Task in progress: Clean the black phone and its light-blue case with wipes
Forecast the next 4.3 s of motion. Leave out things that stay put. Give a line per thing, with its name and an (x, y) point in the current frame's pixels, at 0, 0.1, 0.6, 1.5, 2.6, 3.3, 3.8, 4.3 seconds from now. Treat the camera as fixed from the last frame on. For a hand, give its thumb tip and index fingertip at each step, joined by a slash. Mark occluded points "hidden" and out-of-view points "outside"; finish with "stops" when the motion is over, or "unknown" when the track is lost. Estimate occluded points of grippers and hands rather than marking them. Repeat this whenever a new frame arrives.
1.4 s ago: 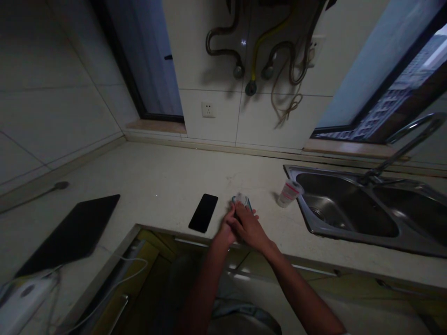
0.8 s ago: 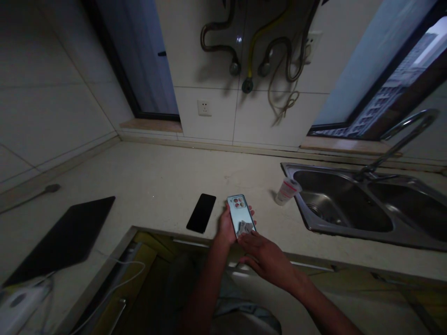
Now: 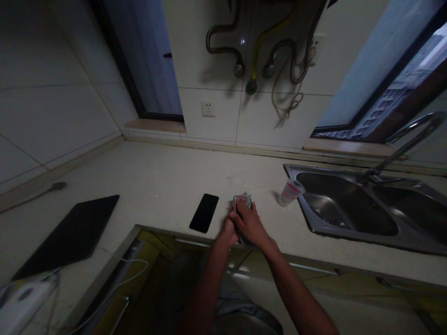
light-blue phone case: (243, 216) (245, 214) (241, 216) (240, 222) (245, 220) (243, 222) stops
small white wipe: (242, 200) (242, 200) (243, 230) (272, 224) (239, 227) hidden hidden (241, 205)
left hand: (235, 203)/(249, 201) (236, 204)/(250, 203) (229, 203)/(243, 202) (237, 207)/(239, 209) (231, 202)/(243, 206) (234, 202)/(245, 207) (239, 204)/(245, 206) (240, 206)/(249, 207)
right hand: (231, 214)/(233, 199) (229, 218)/(231, 200) (241, 251)/(233, 243) (282, 222)/(281, 220) (238, 249)/(232, 230) (247, 238)/(248, 217) (238, 221)/(241, 204) (235, 221)/(239, 204)

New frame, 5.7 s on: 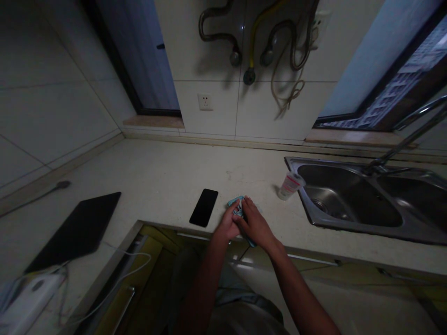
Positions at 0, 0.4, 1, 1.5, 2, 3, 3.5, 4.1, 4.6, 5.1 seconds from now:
light-blue phone case: (242, 219) (243, 219) (243, 220) (243, 220) (243, 220) (243, 220) (246, 226) (247, 225) (250, 224) (246, 230)
small white wipe: (241, 202) (241, 204) (241, 204) (241, 203) (241, 203) hidden hidden (243, 202) (257, 195) (228, 204)
left hand: (241, 201)/(249, 203) (242, 202)/(248, 202) (242, 202)/(247, 204) (242, 202)/(249, 203) (242, 201)/(249, 203) (243, 203)/(250, 202) (243, 201)/(252, 201) (241, 200)/(248, 205) (241, 200)/(253, 205) (229, 198)/(250, 198)
right hand: (235, 216)/(239, 199) (235, 217)/(240, 201) (235, 217)/(239, 201) (235, 216)/(239, 200) (235, 216)/(238, 200) (236, 216)/(238, 200) (236, 212)/(237, 198) (246, 208)/(242, 198) (258, 196)/(254, 195) (234, 211)/(227, 204)

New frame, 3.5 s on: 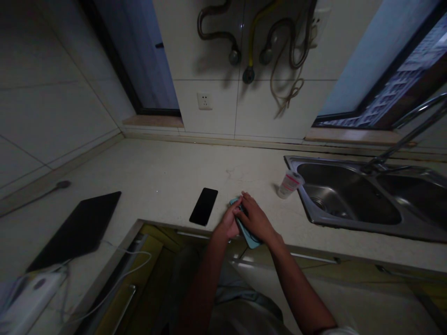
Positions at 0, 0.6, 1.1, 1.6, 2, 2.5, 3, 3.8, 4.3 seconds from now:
light-blue phone case: (245, 224) (246, 224) (249, 223) (245, 228) (242, 213) (242, 217) (247, 221) (248, 228) (245, 215)
small white wipe: hidden (242, 200) (257, 194) (227, 202) (233, 227) (252, 229) (245, 219) (235, 205) (235, 223)
left hand: (243, 200)/(251, 199) (241, 199)/(248, 204) (241, 198)/(253, 203) (229, 197)/(249, 197) (225, 197)/(249, 198) (223, 196)/(247, 200) (228, 195)/(251, 198) stops
right hand: (235, 211)/(236, 197) (245, 207)/(241, 196) (257, 194)/(254, 193) (234, 210)/(227, 202) (239, 234)/(229, 226) (256, 239)/(247, 230) (253, 208)/(250, 206) (236, 205)/(234, 207) (237, 228)/(235, 229)

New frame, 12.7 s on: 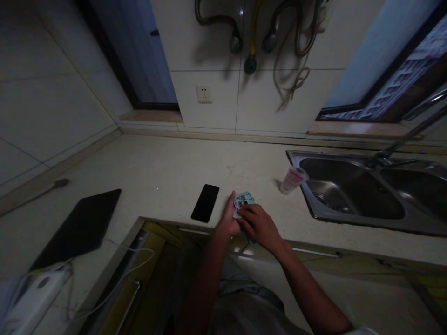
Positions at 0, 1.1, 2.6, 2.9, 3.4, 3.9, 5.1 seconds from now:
small white wipe: (237, 214) (241, 230) (237, 218) (246, 233) (260, 229) (261, 220) (253, 183)
left hand: (236, 192)/(252, 196) (229, 192)/(249, 196) (228, 193)/(251, 194) (226, 192)/(248, 196) (225, 192)/(247, 196) (227, 192)/(247, 196) (259, 213)/(245, 189)
right hand: (240, 219)/(235, 213) (246, 238)/(243, 238) (239, 224)/(233, 224) (249, 245)/(244, 249) (264, 232)/(257, 229) (264, 220)/(261, 218) (254, 184)/(255, 185)

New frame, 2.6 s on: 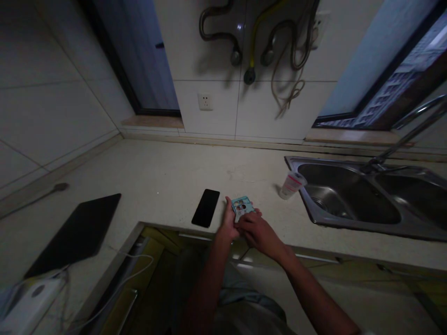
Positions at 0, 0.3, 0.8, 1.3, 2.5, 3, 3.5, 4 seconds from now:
small white wipe: (237, 222) (247, 238) (261, 234) (262, 225) (254, 188) (243, 211) (247, 230) (245, 196)
left hand: (229, 197)/(251, 199) (226, 197)/(248, 201) (226, 197)/(248, 201) (227, 197)/(248, 201) (260, 217)/(245, 194) (249, 217)/(247, 203) (228, 199)/(241, 198) (236, 198)/(249, 203)
right hand: (240, 229)/(234, 229) (250, 251)/(245, 254) (265, 237)/(258, 234) (264, 225)/(262, 223) (255, 188)/(255, 189) (248, 214)/(244, 214) (251, 232)/(248, 235) (246, 197)/(244, 198)

